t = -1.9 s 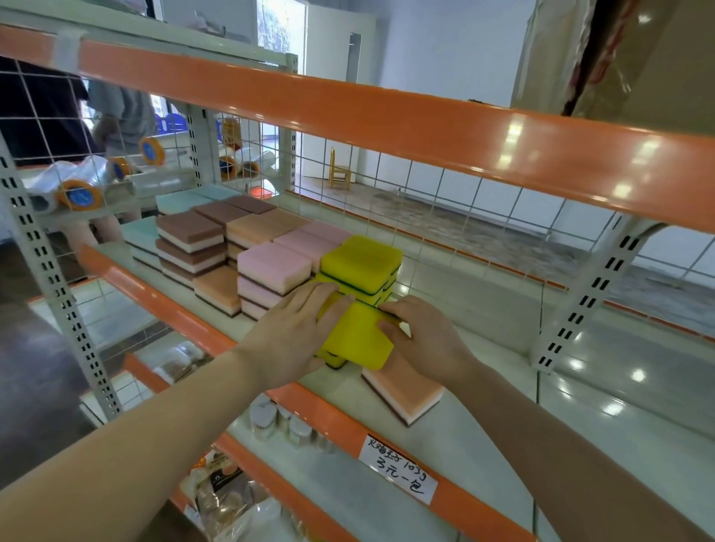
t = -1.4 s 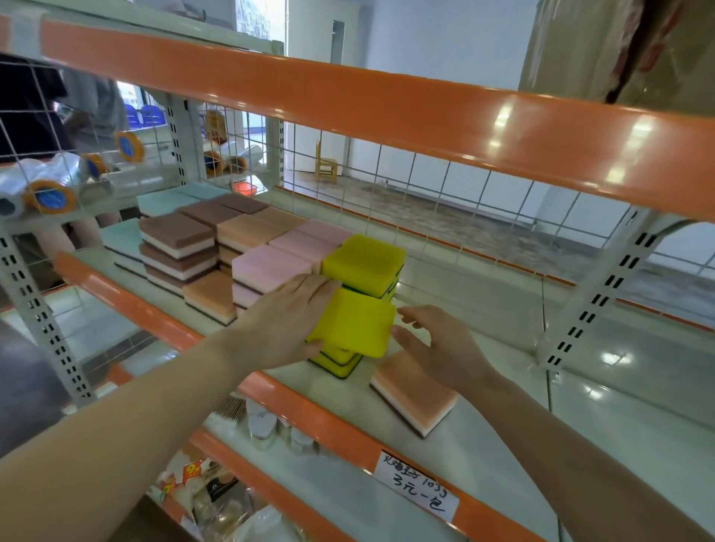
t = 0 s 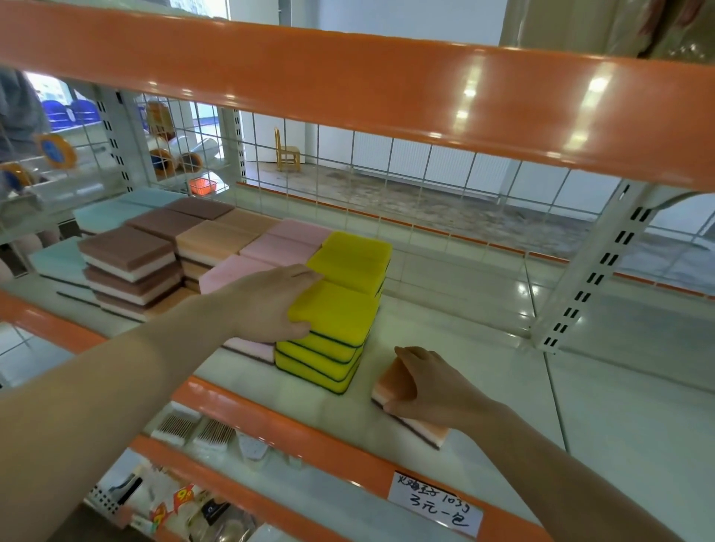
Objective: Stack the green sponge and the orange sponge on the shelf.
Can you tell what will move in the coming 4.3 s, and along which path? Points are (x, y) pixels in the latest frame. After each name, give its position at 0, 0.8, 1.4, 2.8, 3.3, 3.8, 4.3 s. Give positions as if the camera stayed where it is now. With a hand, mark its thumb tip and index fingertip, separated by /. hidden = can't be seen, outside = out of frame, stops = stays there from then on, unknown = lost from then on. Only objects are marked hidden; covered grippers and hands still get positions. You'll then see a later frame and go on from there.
orange sponge: (409, 402) (412, 407) (418, 403) (272, 483) (107, 430) (62, 361) (91, 306)
left hand: (317, 321)/(329, 267) (309, 316)/(313, 274) (336, 336)/(343, 288) (176, 464)/(192, 397) (42, 429)/(72, 360) (27, 359)/(59, 305) (85, 297)/(98, 238)
right hand: (381, 402)/(389, 338) (385, 409)/(390, 341) (411, 421)/(424, 355) (289, 488)/(287, 435) (145, 442)/(170, 392) (112, 376)/(142, 313) (134, 333)/(154, 278)

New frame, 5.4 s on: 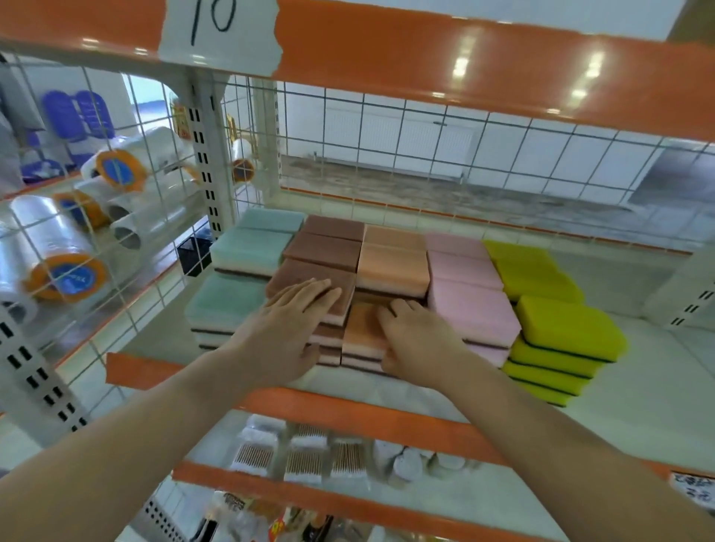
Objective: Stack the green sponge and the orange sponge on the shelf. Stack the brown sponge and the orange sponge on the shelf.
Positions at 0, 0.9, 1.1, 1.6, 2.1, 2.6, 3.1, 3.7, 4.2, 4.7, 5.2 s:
left hand: (320, 338)/(340, 280) (317, 340)/(337, 281) (318, 341)/(337, 281) (324, 341)/(340, 281) (353, 336)/(371, 282) (427, 351)/(455, 305) (576, 419)/(603, 371) outside outside outside outside
right hand: (384, 351)/(378, 316) (394, 331)/(391, 318) (406, 372)/(403, 349) (409, 346)/(387, 330) (410, 359)/(388, 329) (489, 403)/(477, 379) (674, 457)/(643, 416) outside outside outside outside

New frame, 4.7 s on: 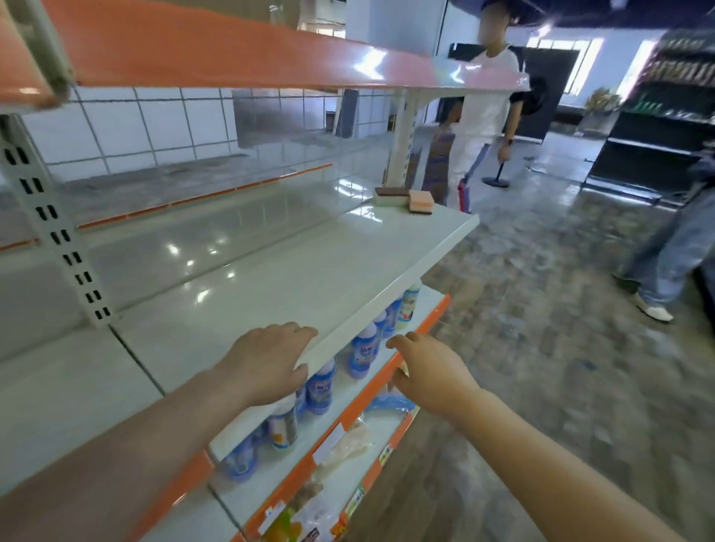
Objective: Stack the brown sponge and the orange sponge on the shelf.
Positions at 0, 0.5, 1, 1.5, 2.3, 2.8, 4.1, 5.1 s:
orange sponge: (421, 201) (421, 201) (421, 201) (421, 201) (421, 201) (419, 202) (430, 206) (428, 214)
mint-green sponge with brown pad: (391, 197) (391, 197) (391, 197) (391, 197) (391, 197) (391, 197) (401, 198) (402, 212)
left hand: (314, 351)/(324, 316) (379, 298)/(382, 283) (434, 255)/(432, 243) (430, 230)/(428, 220) (406, 201)/(396, 196) (395, 200)/(387, 187) (411, 200)/(399, 186) (417, 211)/(394, 206)
right hand: (395, 360)/(386, 337) (446, 311)/(434, 292) (494, 265)/(482, 252) (490, 239)/(483, 237) (442, 199)/(440, 186) (423, 206)/(418, 181) (435, 210)/(426, 189) (434, 218)/(424, 192)

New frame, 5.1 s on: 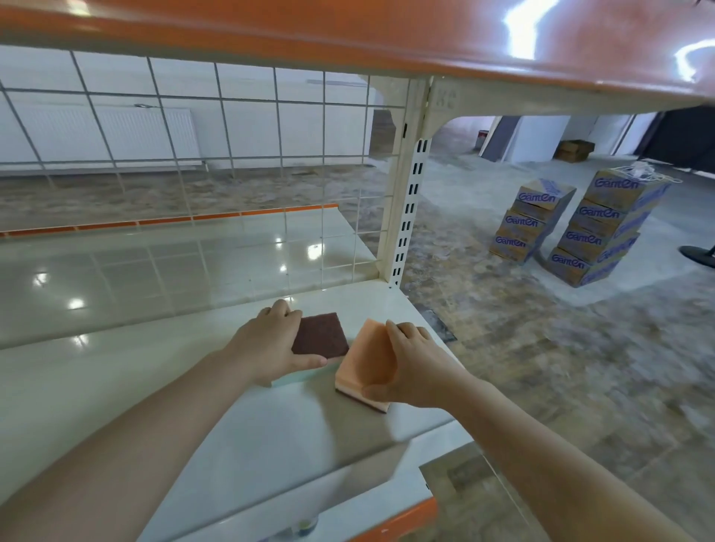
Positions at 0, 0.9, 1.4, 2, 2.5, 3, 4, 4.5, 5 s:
orange sponge: (369, 364) (255, 421) (211, 463) outside outside hidden hidden hidden hidden
mint-green sponge with brown pad: (312, 343) (181, 402) (114, 459) outside hidden hidden hidden hidden hidden
left hand: (330, 357)/(301, 326) (200, 425)/(167, 375) (144, 477)/(88, 434) outside unknown
right hand: (357, 389)/(383, 312) (235, 463)/(278, 347) (195, 513)/(228, 371) outside/(16, 479) outside unknown

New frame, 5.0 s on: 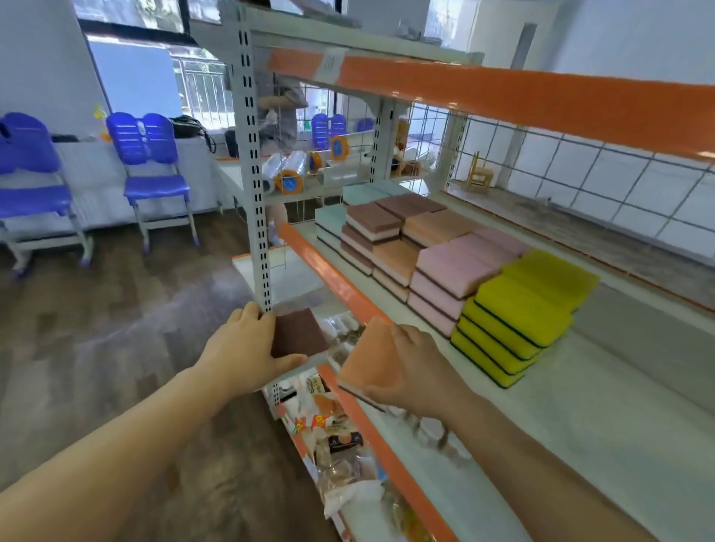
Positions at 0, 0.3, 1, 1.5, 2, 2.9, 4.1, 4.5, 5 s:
orange sponge: (373, 361) (341, 316) (366, 221) (401, 203) (407, 200) (388, 182) stops
mint-green sponge with brown pad: (294, 338) (272, 304) (313, 229) (332, 195) (331, 179) (317, 171) (326, 162) (325, 171) (325, 174)
left hand: (310, 351)/(281, 318) (287, 317)/(265, 288) (323, 246)/(310, 220) (339, 210)/(330, 186) (339, 193)/(338, 176) (329, 183)/(338, 181) (331, 192)/(347, 158) (329, 208)/(343, 167) (319, 202)/(334, 166)
right hand: (356, 387)/(386, 316) (334, 341)/(363, 284) (362, 247)/(394, 205) (400, 219)/(432, 190) (407, 208)/(444, 194) (337, 204)/(349, 172) (352, 189)/(370, 168) (345, 181)/(363, 177) (344, 197)/(367, 178)

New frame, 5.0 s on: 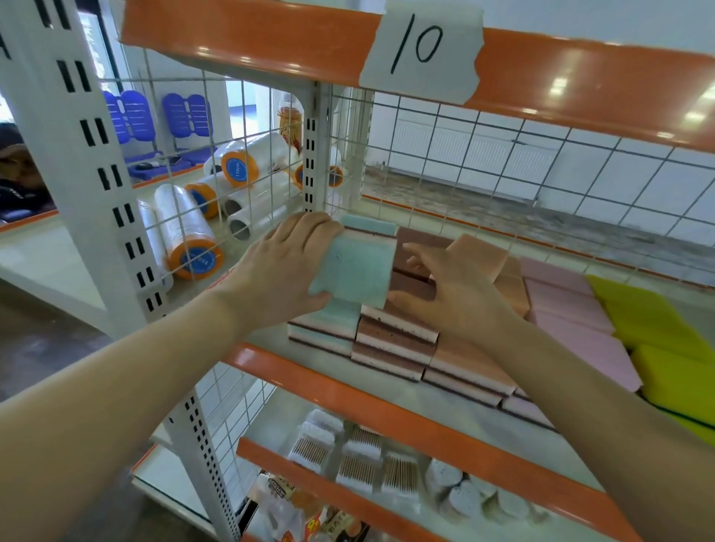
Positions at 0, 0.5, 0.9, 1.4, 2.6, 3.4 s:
orange sponge: (478, 257) (478, 257) (478, 257) (478, 257) (478, 257) (498, 263)
mint-green sponge with brown pad: (352, 268) (323, 271) (331, 277) (334, 278) (343, 285) (343, 285)
left hand: (318, 304)/(327, 233) (310, 292)/(320, 229) (321, 294)/(330, 235) (322, 294)/(339, 242) (396, 292)/(404, 245) (514, 283)/(470, 234)
right hand: (385, 293)/(398, 245) (388, 319)/(380, 275) (409, 317)/(385, 281) (408, 318)/(387, 286) (460, 318)/(447, 294) (541, 346)/(534, 314)

